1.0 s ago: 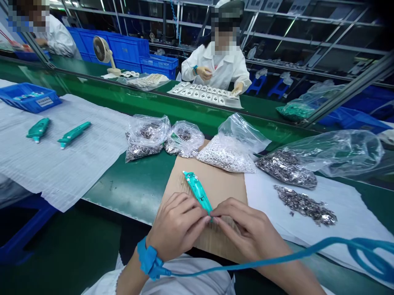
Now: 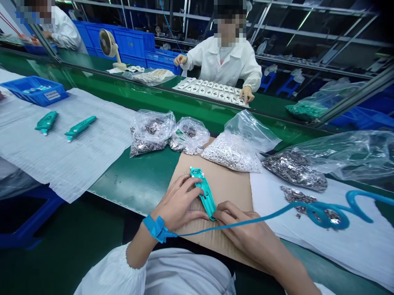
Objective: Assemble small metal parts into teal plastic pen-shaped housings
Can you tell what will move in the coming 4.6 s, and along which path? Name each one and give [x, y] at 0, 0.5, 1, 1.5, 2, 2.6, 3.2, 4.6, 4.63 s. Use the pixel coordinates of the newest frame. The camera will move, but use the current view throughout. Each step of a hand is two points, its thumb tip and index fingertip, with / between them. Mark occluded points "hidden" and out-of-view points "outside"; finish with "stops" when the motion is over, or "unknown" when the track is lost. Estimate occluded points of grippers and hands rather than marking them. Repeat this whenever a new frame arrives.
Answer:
teal plastic pen-shaped housing: [204, 194] [207, 199] [207, 199] [207, 201] [208, 199] [206, 200] [208, 201] [215, 202] [215, 202]
left hand: [209, 217]/[205, 198] [210, 222]/[207, 202] [210, 223]/[207, 203] [210, 221]/[206, 203] [209, 214]/[207, 204] [209, 213]/[205, 203] [209, 219]/[206, 204] [218, 213]/[209, 208] [218, 213]/[209, 208]
right hand: [221, 221]/[213, 220] [269, 166]/[260, 195] [230, 162]/[231, 186] [225, 165]/[223, 190] [235, 167]/[234, 192] [220, 168]/[221, 193] [262, 182]/[258, 211] [253, 190]/[250, 216] [252, 190]/[249, 216]

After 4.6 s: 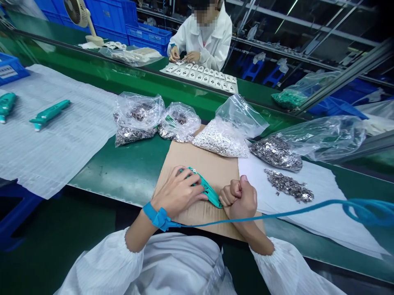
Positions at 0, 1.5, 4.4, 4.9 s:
teal plastic pen-shaped housing: [206, 188] [205, 191] [193, 190] [202, 200]
left hand: [209, 197]/[200, 194] [209, 202]/[201, 195] [175, 187]/[188, 191] [196, 182]/[191, 164]
right hand: [241, 174]/[237, 198] [243, 188]/[237, 210] [229, 120]/[230, 124] [247, 171]/[241, 170]

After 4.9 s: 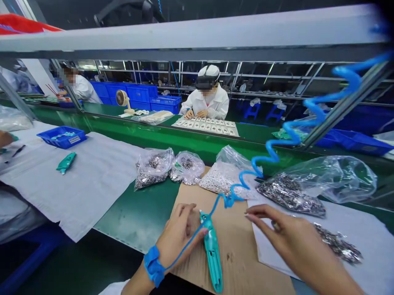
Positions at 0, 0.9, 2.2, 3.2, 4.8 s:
small beige rod tool: [275, 225] [233, 230] [239, 232] [236, 231] [234, 233]
small white plastic button: [246, 215] [221, 221] [209, 229] [210, 228] [215, 233]
left hand: [204, 227]/[200, 207] [207, 231]/[209, 226] [228, 243]/[219, 227] [228, 250]/[222, 225] [222, 256]/[220, 233]
right hand: [249, 216]/[246, 214] [222, 223]/[216, 218] [216, 220]/[216, 222] [216, 226]/[217, 223] [215, 226]/[218, 232]

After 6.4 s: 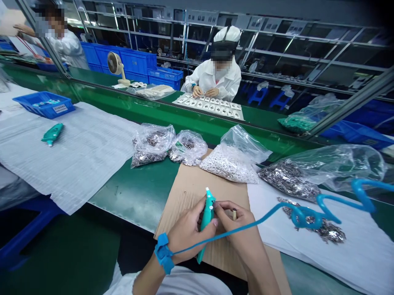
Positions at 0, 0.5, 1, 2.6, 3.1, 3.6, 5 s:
teal plastic pen-shaped housing: [206, 224] [206, 223] [205, 224] [206, 224] [206, 224] [205, 225] [198, 218]
small white plastic button: [211, 207] [212, 208] [212, 209] [206, 204] [206, 202] [203, 199] hidden
left hand: [217, 221]/[220, 205] [217, 223]/[220, 202] [216, 220]/[218, 211] [213, 211]/[217, 203] [213, 209]/[217, 204] [210, 206]/[209, 194] [192, 218]/[188, 192]
right hand: [215, 205]/[212, 208] [213, 206]/[215, 212] [214, 205]/[212, 211] [213, 208]/[210, 212] [215, 204]/[212, 210] [213, 200]/[205, 205] [149, 149]/[151, 144]

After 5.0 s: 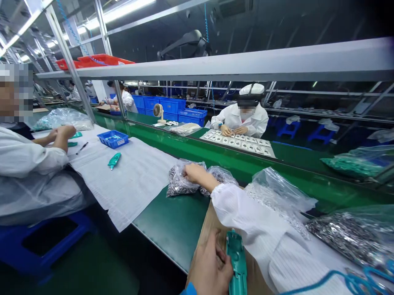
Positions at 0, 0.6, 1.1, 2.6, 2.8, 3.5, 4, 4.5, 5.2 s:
small beige rod tool: hidden hidden hidden [272, 289] [271, 288] [271, 289] [273, 222] hidden hidden
small metal contact: hidden [208, 174] [254, 259] [242, 266] [242, 266] [242, 268] hidden hidden hidden
left hand: [230, 261]/[223, 230] [243, 293]/[241, 255] outside/[243, 264] outside/[241, 265] outside/[242, 264] outside/[241, 264] outside/[240, 264] outside/[238, 265] outside/[237, 265]
right hand: [185, 178]/[186, 174] [212, 176]/[211, 179] [268, 266]/[256, 265] [244, 269]/[240, 276] [245, 269]/[241, 277] [246, 272]/[240, 276] [249, 211]/[243, 210] [216, 184]/[218, 183] [228, 179]/[227, 181]

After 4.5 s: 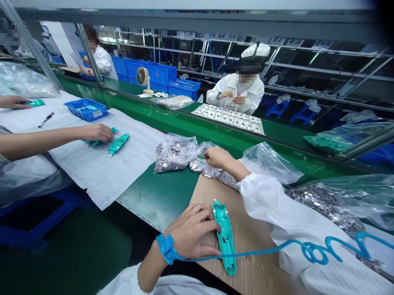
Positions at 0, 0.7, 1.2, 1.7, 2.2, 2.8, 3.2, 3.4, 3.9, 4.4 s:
small beige rod tool: hidden hidden hidden [250, 217] [254, 224] [260, 233] hidden hidden hidden hidden
small metal clip: hidden [215, 153] [245, 210] [227, 210] [225, 215] [232, 225] [233, 237] hidden hidden hidden
left hand: [226, 260]/[222, 234] [225, 262]/[221, 234] [225, 263]/[222, 235] [225, 236]/[223, 223] [225, 224]/[226, 223] [229, 237]/[230, 226] [225, 254]/[226, 232] [224, 247]/[225, 235] [224, 245]/[224, 235] [220, 236]/[222, 234]
right hand: [204, 161]/[207, 160] [218, 156]/[216, 158] [251, 214]/[246, 214] [227, 209]/[226, 207] unknown

